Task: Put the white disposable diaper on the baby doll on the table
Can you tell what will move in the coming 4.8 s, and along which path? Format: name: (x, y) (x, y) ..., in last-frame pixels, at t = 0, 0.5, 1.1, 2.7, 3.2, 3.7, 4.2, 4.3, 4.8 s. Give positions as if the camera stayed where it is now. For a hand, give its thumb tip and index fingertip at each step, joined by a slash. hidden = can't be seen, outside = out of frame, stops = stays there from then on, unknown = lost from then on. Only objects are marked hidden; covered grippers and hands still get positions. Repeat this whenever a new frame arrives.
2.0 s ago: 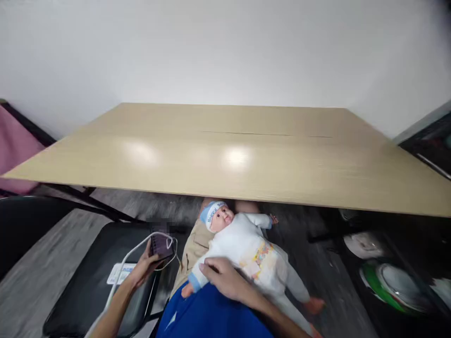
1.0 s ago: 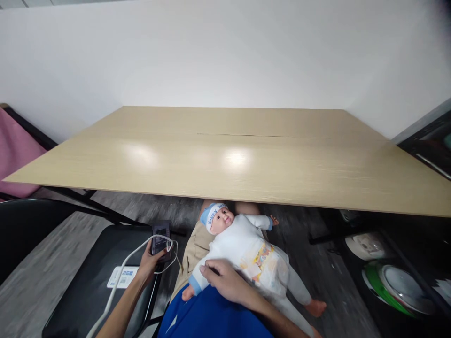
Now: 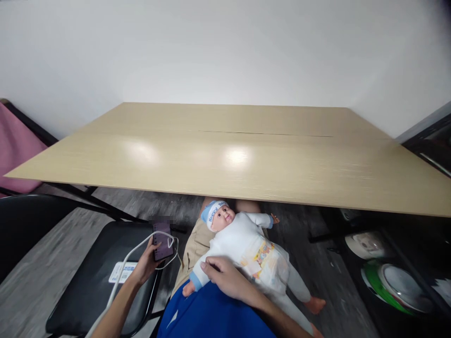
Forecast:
dark smartphone: (163, 239) (163, 240) (164, 238) (155, 238) (149, 233) (146, 230) (155, 232) (155, 231) (147, 235)
left hand: (162, 245)/(160, 233) (159, 239)/(160, 234) (159, 235)/(163, 234) (153, 234)/(154, 233) (159, 239)/(150, 233) (153, 238)/(150, 230) (158, 232)/(155, 229) (163, 236)/(156, 230) unknown

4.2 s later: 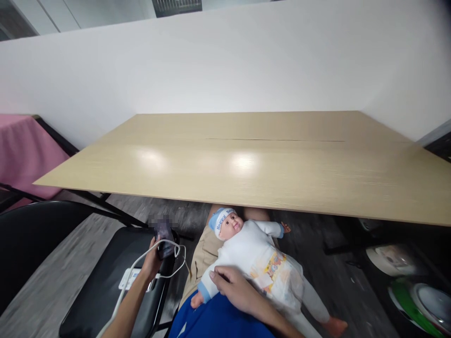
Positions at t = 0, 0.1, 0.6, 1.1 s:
dark smartphone: (164, 238) (164, 237) (157, 241) (149, 245)
right hand: (208, 272)/(221, 287) (208, 272)/(221, 287) (208, 271)/(221, 287) (255, 252)/(264, 270)

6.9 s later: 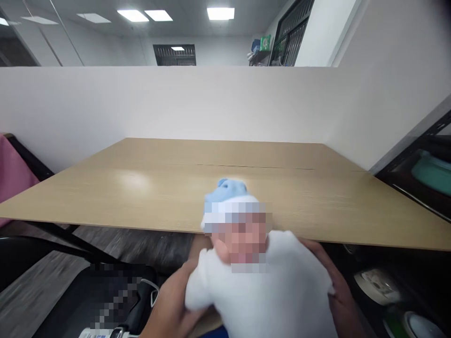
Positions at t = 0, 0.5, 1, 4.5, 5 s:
baby doll in white outfit: (264, 296) (251, 236) (238, 186) (236, 161) (236, 161)
left hand: (209, 293)/(207, 259) (214, 226)/(217, 214) (211, 186)/(204, 183) outside outside
right hand: (303, 274)/(291, 244) (287, 228)/(285, 223) (268, 193)/(267, 186) unknown

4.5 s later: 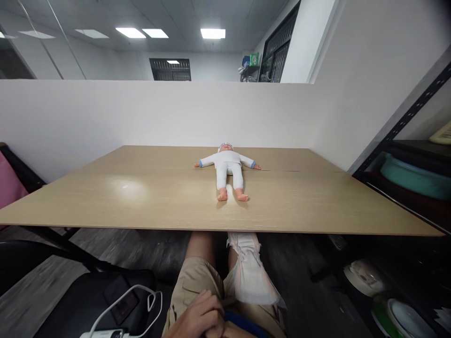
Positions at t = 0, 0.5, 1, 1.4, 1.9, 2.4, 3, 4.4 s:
left hand: outside/(220, 334) outside/(221, 337) outside outside outside outside outside (228, 325)/(223, 313)

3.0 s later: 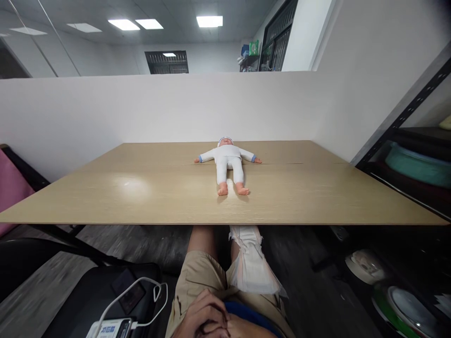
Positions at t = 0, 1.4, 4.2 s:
white disposable diaper: (252, 264) (252, 264) (224, 201)
left hand: outside/(225, 329) (229, 315)/(223, 303) (211, 208)/(209, 215)
right hand: outside (216, 316)/(201, 307) (229, 218)/(226, 197)

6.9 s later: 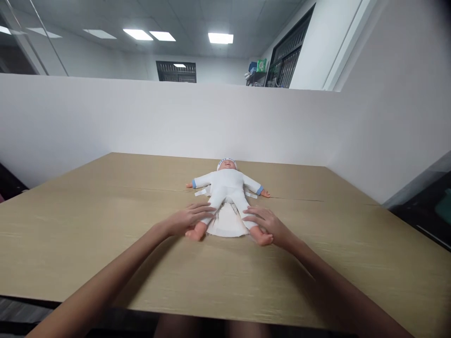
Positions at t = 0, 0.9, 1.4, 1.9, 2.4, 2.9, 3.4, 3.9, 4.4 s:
white disposable diaper: (228, 219) (228, 212) (226, 188) (226, 207) (230, 215) (229, 218) (227, 212) (220, 213) (223, 215)
left hand: (201, 227)/(217, 218) (216, 215)/(217, 215) unknown
right hand: (260, 227)/(244, 221) (248, 215)/(242, 214) (236, 175)/(235, 180) unknown

